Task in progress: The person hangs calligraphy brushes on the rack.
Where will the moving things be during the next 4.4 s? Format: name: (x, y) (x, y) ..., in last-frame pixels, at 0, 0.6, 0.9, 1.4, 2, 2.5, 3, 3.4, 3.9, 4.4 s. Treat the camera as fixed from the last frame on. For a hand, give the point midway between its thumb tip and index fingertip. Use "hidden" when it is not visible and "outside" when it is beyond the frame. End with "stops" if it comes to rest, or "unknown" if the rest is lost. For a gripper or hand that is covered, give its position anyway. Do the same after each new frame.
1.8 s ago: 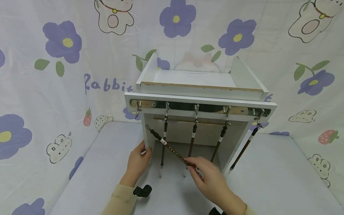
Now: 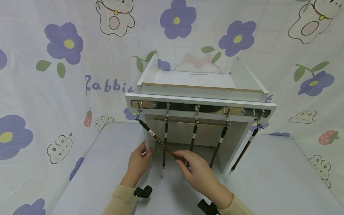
brown calligraphy brush with gold lettering: (163, 145) (162, 143) (164, 140) (166, 141) (167, 139) (166, 141) (167, 140) (168, 139) (169, 140) (162, 147)
right hand: (177, 153) (176, 154) (178, 152) (181, 150) (183, 149) (183, 149) (184, 149) (184, 149) (185, 150) (173, 157)

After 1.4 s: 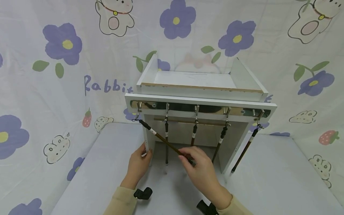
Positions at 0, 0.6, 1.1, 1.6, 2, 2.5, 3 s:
brown calligraphy brush with gold lettering: (166, 142) (167, 140) (165, 141) (167, 140) (168, 139) (169, 140) (162, 148)
right hand: (181, 151) (183, 149) (183, 150) (184, 149) (184, 149) (185, 151) (173, 158)

